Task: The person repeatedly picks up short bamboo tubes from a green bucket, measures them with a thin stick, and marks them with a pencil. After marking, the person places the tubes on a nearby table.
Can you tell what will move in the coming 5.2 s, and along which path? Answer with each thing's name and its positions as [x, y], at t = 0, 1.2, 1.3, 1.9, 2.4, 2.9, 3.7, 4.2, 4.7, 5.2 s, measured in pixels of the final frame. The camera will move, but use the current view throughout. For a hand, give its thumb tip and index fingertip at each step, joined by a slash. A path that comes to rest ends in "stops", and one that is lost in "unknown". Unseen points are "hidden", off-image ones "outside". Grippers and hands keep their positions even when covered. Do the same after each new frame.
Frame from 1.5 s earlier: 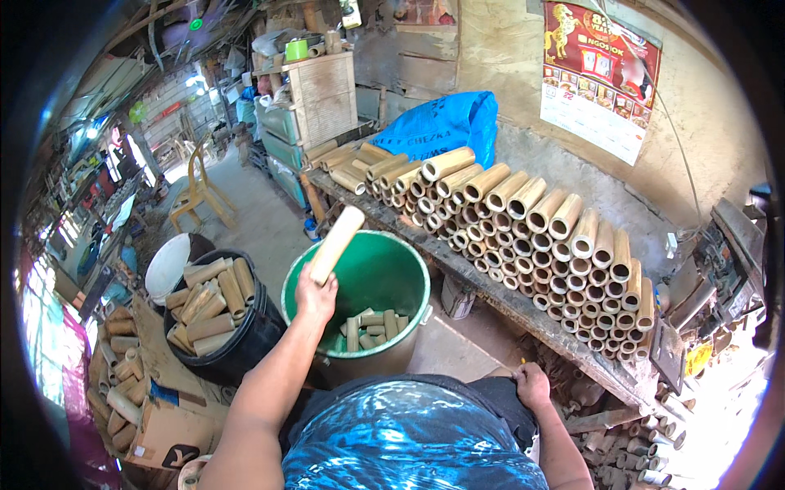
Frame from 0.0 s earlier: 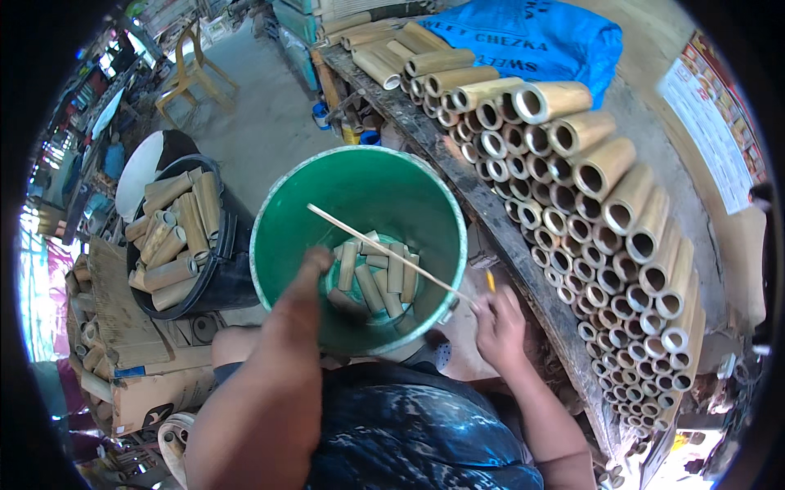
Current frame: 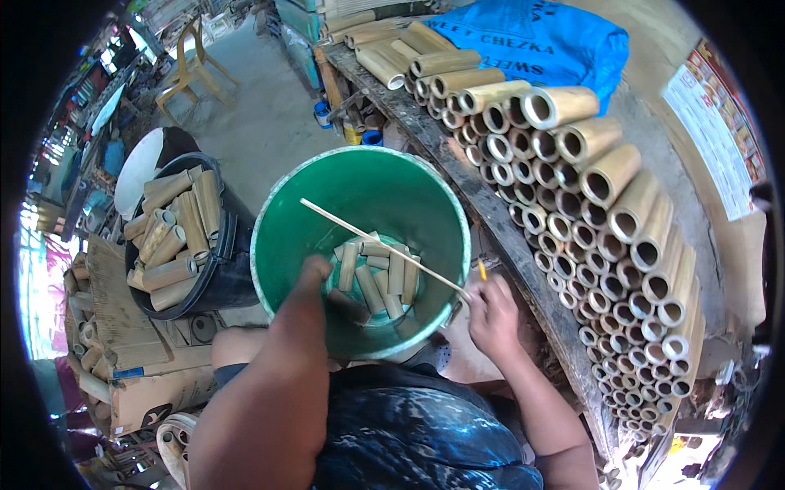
short bamboo tube: hidden hidden hidden [355, 261] [401, 354] [396, 324] [403, 412] [385, 404] [391, 412] [398, 390]
thin measuring stick: [385, 246] [371, 265] [370, 262] [399, 190] [480, 220] [448, 240] [367, 326] [330, 429] [340, 414] [345, 385]
yellow pencil: [482, 271] [447, 263] [446, 262] [456, 271] [499, 344] [465, 359] [487, 390] [465, 412] [470, 408] [508, 384]
left hand: [338, 259]/[330, 260] [352, 286]/[349, 288] [353, 291]/[351, 293] [319, 254]/[332, 255] [344, 361]/[362, 332] [377, 302]/[341, 248] [375, 432]/[359, 398] [343, 401]/[348, 362] [366, 426]/[362, 392] [361, 415]/[356, 376]
right hand: [476, 306]/[478, 305] [435, 284]/[439, 282] [435, 282]/[439, 281] [444, 272]/[443, 277] [487, 346]/[480, 351] [462, 365]/[453, 367] [473, 406]/[473, 405] [447, 431]/[452, 434] [456, 428]/[460, 430] [474, 398]/[482, 401]

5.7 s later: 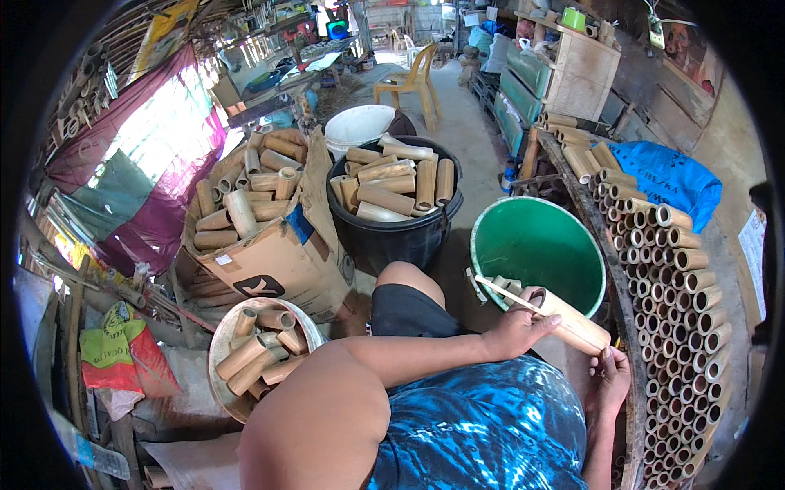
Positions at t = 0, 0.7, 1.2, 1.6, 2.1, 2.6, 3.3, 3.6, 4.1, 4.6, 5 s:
yellow pencil: [617, 347] [621, 336] [621, 326] [623, 332] [623, 339] stops
left hand: [557, 318]/[551, 302] [554, 311]/[552, 311] [545, 299]/[550, 303] [538, 312]/[541, 299] [533, 306]/[544, 295] [535, 309]/[543, 292] [529, 304]/[540, 294] [525, 304]/[538, 304] [521, 304]/[533, 296] stops
right hand: [608, 349]/[608, 348] [614, 342]/[613, 342] [615, 330]/[611, 328] [609, 339]/[607, 336] [610, 345]/[607, 342] stops

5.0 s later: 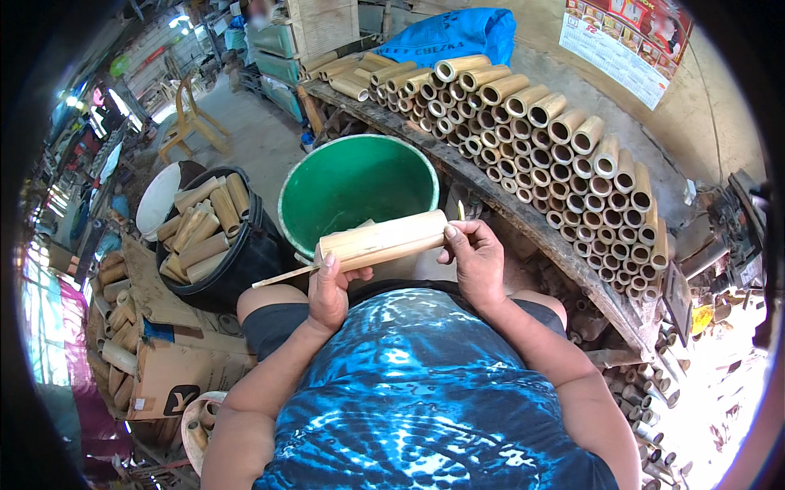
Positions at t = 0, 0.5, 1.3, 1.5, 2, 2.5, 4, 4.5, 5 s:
short bamboo tube: [383, 240] [383, 239] [383, 288] [381, 288] [384, 289] [385, 286] [386, 294] stops
thin measuring stick: [350, 261] [350, 257] [349, 294] [348, 294] [352, 293] [352, 290] [344, 305] stops
yellow pencil: [461, 212] [462, 212] [489, 261] [493, 257] [467, 271] [469, 271] [460, 294] [451, 296] [447, 298]
left hand: [328, 254]/[345, 235] [330, 250]/[358, 243] [318, 282]/[352, 285] [318, 282]/[353, 287] [318, 281]/[354, 284] [322, 281]/[356, 287] [335, 296]/[351, 285] stops
right hand: [449, 228]/[446, 229] [449, 229]/[447, 228] [492, 257]/[479, 258] [479, 262]/[476, 257] [448, 282]/[453, 269] [455, 273]/[457, 265] [449, 296]/[444, 294] [440, 299]/[437, 291] [436, 301]/[435, 294]

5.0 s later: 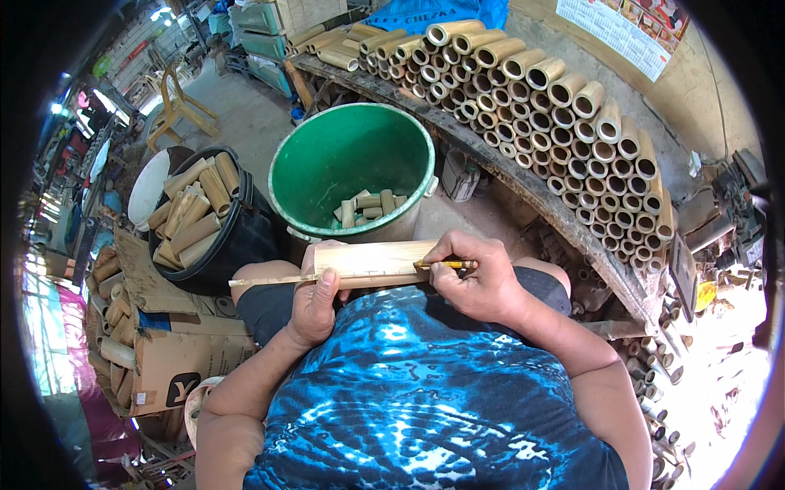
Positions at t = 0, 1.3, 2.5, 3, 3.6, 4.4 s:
short bamboo tube: [381, 263] [379, 266] [377, 264] [379, 263] [380, 240] [379, 235]
thin measuring stick: [336, 277] [332, 279] [326, 280] [334, 281] [336, 272] [338, 260]
yellow pencil: [446, 265] [421, 263] [391, 261] [445, 225] [470, 219] [469, 200]
left hand: [330, 267]/[344, 252] [336, 272]/[344, 252] [335, 273]/[345, 252] [334, 275]/[348, 257] [325, 267]/[329, 234] [326, 258]/[328, 225]
right hand: [435, 269]/[434, 261] [410, 265]/[407, 263] [381, 266]/[378, 263] [427, 229]/[419, 218] [443, 234]/[454, 219] [457, 222]/[453, 214]

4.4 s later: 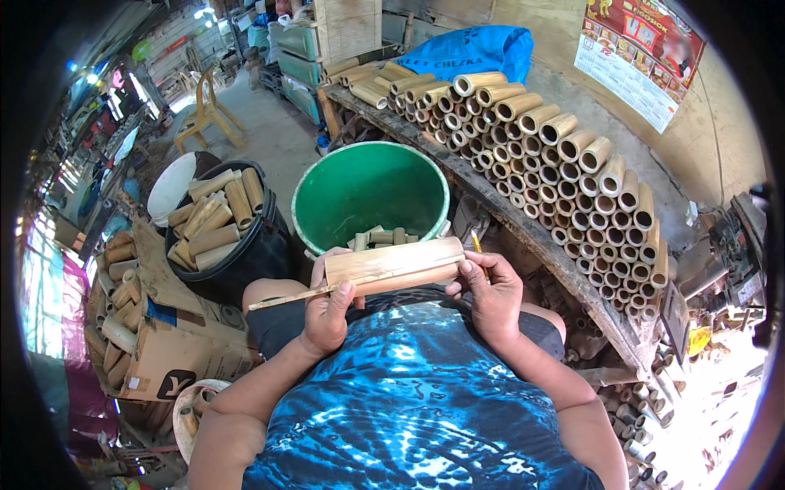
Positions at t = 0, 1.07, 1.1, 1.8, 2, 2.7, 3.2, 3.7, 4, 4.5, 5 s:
short bamboo tube: [395, 267] [399, 293] [399, 294] [394, 299] [395, 297] [392, 296] [394, 278] [393, 280] [397, 273] [394, 269] [388, 273]
thin measuring stick: [356, 284] [359, 296] [359, 298] [353, 302] [353, 302] [347, 301] [355, 296] [356, 309] [361, 290] [356, 292] [350, 284]
yellow pencil: [477, 244] [462, 275] [457, 277] [451, 302] [458, 286] [412, 295] [485, 265] [477, 263] [483, 265] [475, 249] [473, 262]
left hand: [346, 281]/[350, 253] [346, 289]/[358, 270] [347, 291]/[359, 272] [350, 297]/[358, 273] [349, 297]/[358, 274] [356, 297]/[359, 276] [346, 292]/[352, 267] [358, 309]/[343, 262] [355, 292]/[354, 261] [351, 289]/[348, 257] [335, 279]/[346, 259]
right hand: [465, 263]/[462, 256] [461, 281]/[453, 272] [453, 285]/[447, 277] [447, 302]/[446, 299] [446, 290]/[444, 286] [403, 300]/[405, 292] [458, 285]/[470, 257] [463, 268]/[467, 260] [468, 269]/[472, 266] [470, 262]/[463, 256] [462, 275]/[457, 262]

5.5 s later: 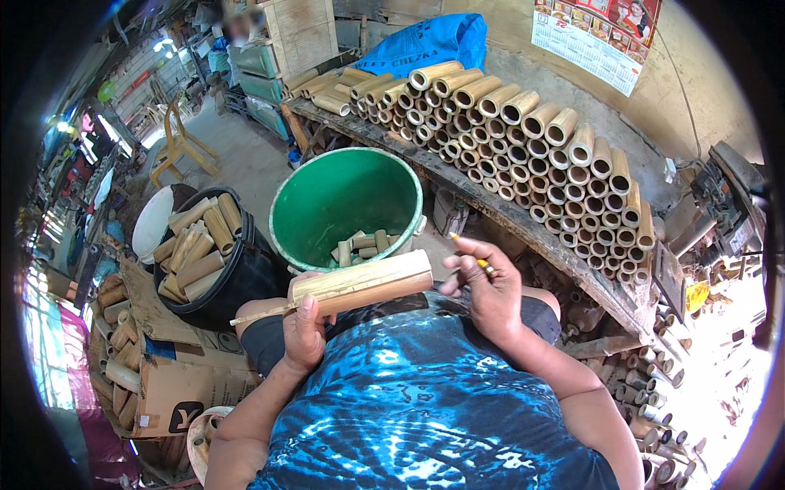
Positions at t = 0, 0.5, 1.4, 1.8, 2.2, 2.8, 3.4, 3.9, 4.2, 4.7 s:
short bamboo tube: [363, 283] [371, 301] [373, 303] [367, 302] [369, 301] [386, 258] [511, 73] [445, 61] [468, 70] [466, 59]
thin measuring stick: [331, 298] [334, 312] [331, 317] [324, 316] [327, 315] [348, 240] [665, 206] [588, 206] [587, 197] [581, 190]
yellow pencil: [473, 255] [441, 287] [399, 294] [374, 294] [377, 295] [443, 226] [640, 278] [594, 266] [590, 258] [586, 251]
left hand: [307, 295]/[321, 276] [322, 308]/[332, 286] [336, 313]/[337, 287] [333, 311]/[336, 289] [333, 310]/[334, 286] [342, 259]/[357, 256] [470, 75]/[479, 80] [435, 59]/[432, 68] [473, 73]/[462, 78] [456, 60]/[452, 70]
right hand: [462, 259]/[454, 243] [429, 294]/[429, 288] [390, 305]/[389, 296] [366, 299]/[365, 292] [373, 303]/[371, 294] [445, 258]/[446, 244] [634, 272]/[637, 274] [585, 260]/[590, 265] [580, 254]/[586, 259] [577, 243]/[580, 253]

